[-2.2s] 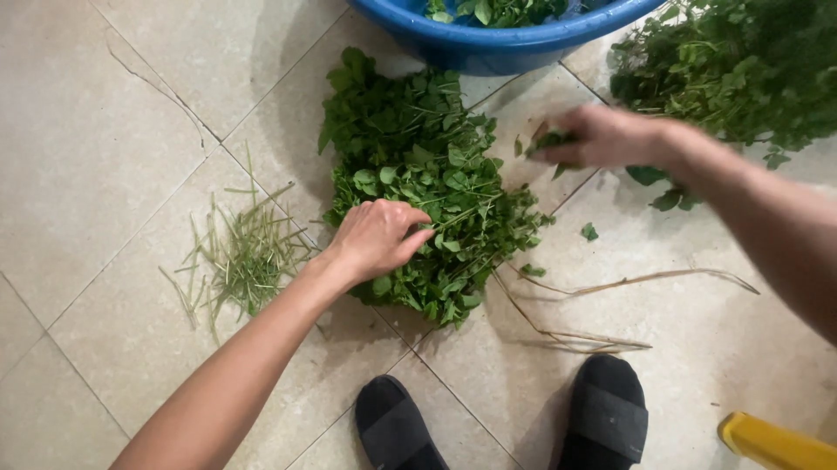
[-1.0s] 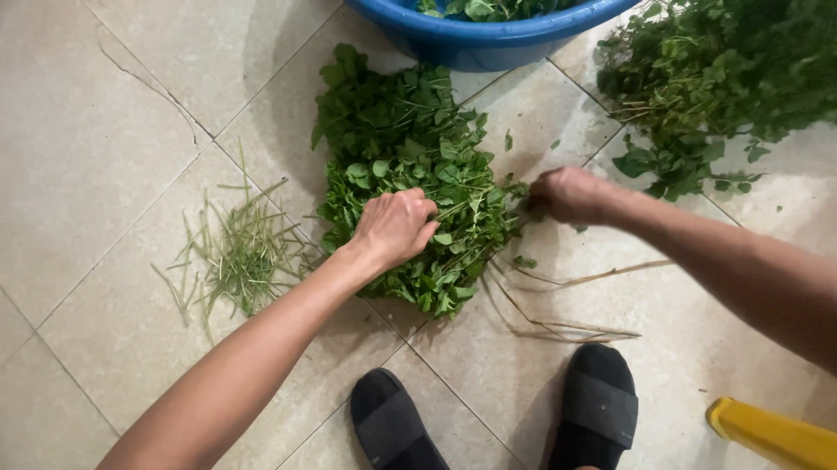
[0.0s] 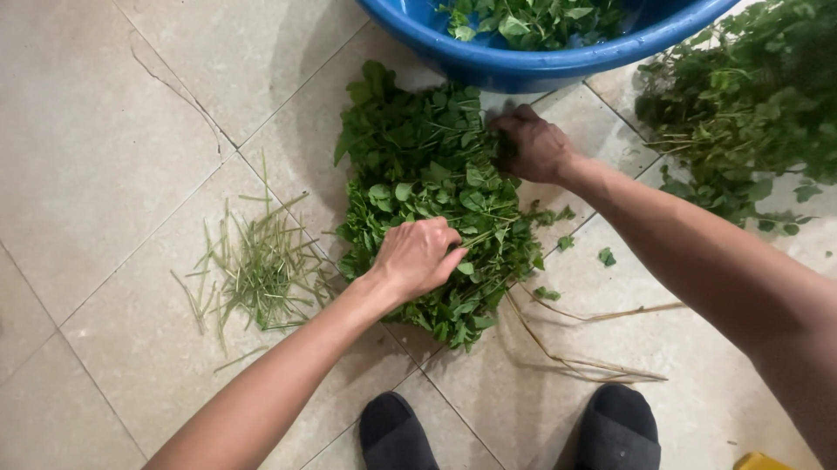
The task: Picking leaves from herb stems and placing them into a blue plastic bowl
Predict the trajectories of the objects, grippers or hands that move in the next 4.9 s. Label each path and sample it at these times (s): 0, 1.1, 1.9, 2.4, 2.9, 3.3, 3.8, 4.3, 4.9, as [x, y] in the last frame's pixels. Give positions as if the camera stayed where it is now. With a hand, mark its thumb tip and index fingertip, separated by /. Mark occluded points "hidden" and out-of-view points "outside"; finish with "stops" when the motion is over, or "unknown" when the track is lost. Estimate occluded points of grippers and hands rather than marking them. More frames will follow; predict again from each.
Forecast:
herb sprig with pale green stem: [479, 238] [480, 240] [483, 240] [485, 222] [456, 181] [476, 179] [449, 227] [429, 169] [440, 176]
small green leaf: [607, 257] [607, 257] [606, 251] [550, 211] hidden hidden hidden hidden hidden
left hand: [459, 256]/[452, 252] [459, 259]/[453, 256] [457, 254]/[452, 256] [462, 242]/[460, 241] [451, 197]/[449, 190] [461, 201]/[460, 182] [427, 239]/[435, 230] [429, 135]/[420, 123] [425, 110]/[415, 109]
right hand: [493, 164]/[484, 125] [586, 58]/[586, 69] [601, 261]/[599, 258] [541, 231]/[541, 218] [573, 89]/[552, 98] [458, 134]/[445, 115] [469, 227]/[488, 243] [457, 159]/[444, 171] [451, 149]/[448, 158]

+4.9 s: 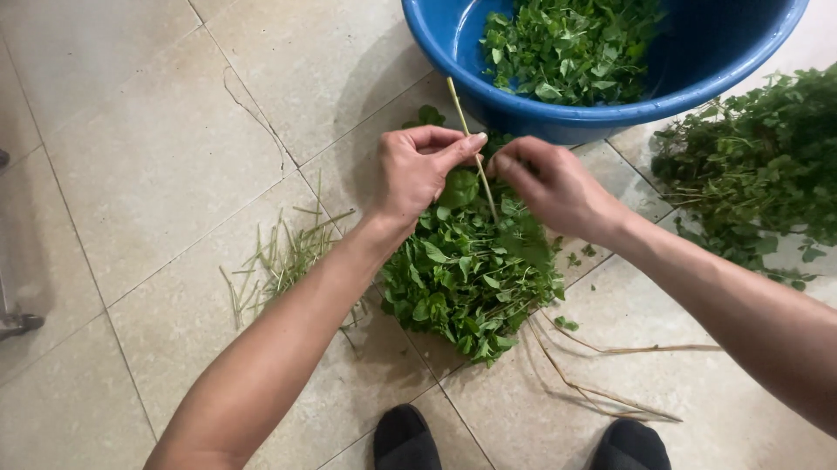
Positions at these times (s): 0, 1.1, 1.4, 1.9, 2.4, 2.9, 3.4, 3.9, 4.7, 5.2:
herb sprig with pale green stem: [487, 188] [467, 182] [467, 179] [453, 151] [425, 120] [444, 132] [443, 161] hidden hidden hidden
herb sprig with brown stem and broad leaves: [730, 245] [730, 245] [730, 245] [730, 245] [730, 245] [730, 245] [730, 245] [732, 254] [531, 243] [479, 188]
left hand: [483, 132]/[474, 133] [425, 108]/[415, 119] [427, 105]/[417, 119] [396, 101]/[395, 99] [387, 93]/[386, 94] [444, 119]/[440, 123] [451, 159]/[447, 159] [303, 254]/[284, 245] [507, 202]/[508, 196] [478, 149]/[473, 141]
right hand: [498, 167]/[493, 177] [496, 198]/[491, 206] [488, 202]/[488, 203] [517, 166]/[495, 164] [533, 147]/[525, 162] [491, 167]/[489, 162] [541, 200]/[526, 212] [756, 241]/[760, 234] [550, 268]/[555, 256] [508, 279]/[506, 224]

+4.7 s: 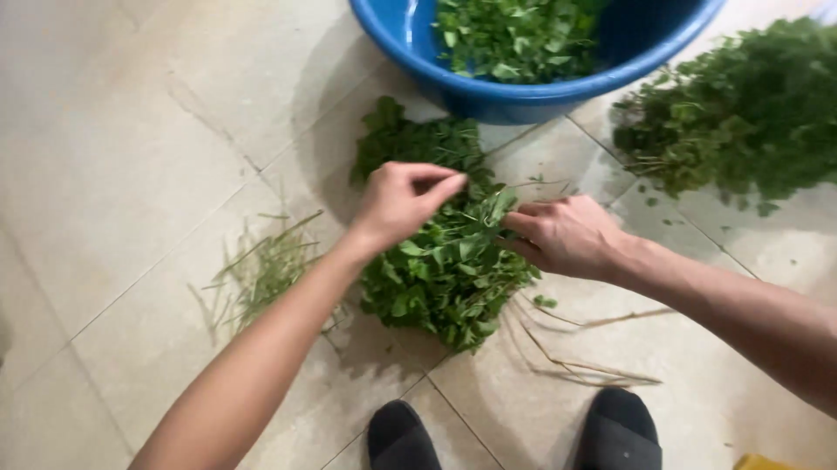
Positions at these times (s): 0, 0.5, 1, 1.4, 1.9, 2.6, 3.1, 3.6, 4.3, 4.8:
herb sprig with brown stem and broad leaves: [487, 222] [420, 172] [403, 149] [418, 147] [420, 168] [427, 151] [393, 135] [385, 124] [375, 116] [376, 125]
left hand: [458, 184]/[459, 177] [421, 133]/[416, 125] [416, 110]/[406, 108] [436, 117]/[419, 100] [421, 118]/[415, 100] [400, 104]/[393, 87] [356, 91]/[348, 75] [341, 84]/[333, 71] [369, 103]/[361, 93] [377, 92]/[377, 90]
right hand: [510, 245]/[514, 232] [471, 261]/[464, 207] [415, 149]/[411, 139] [436, 142]/[430, 143] [442, 140]/[431, 145] [459, 95]/[452, 111] [456, 131]/[432, 112] [452, 142]/[444, 145] [432, 138]/[419, 99] [423, 144]/[420, 132]

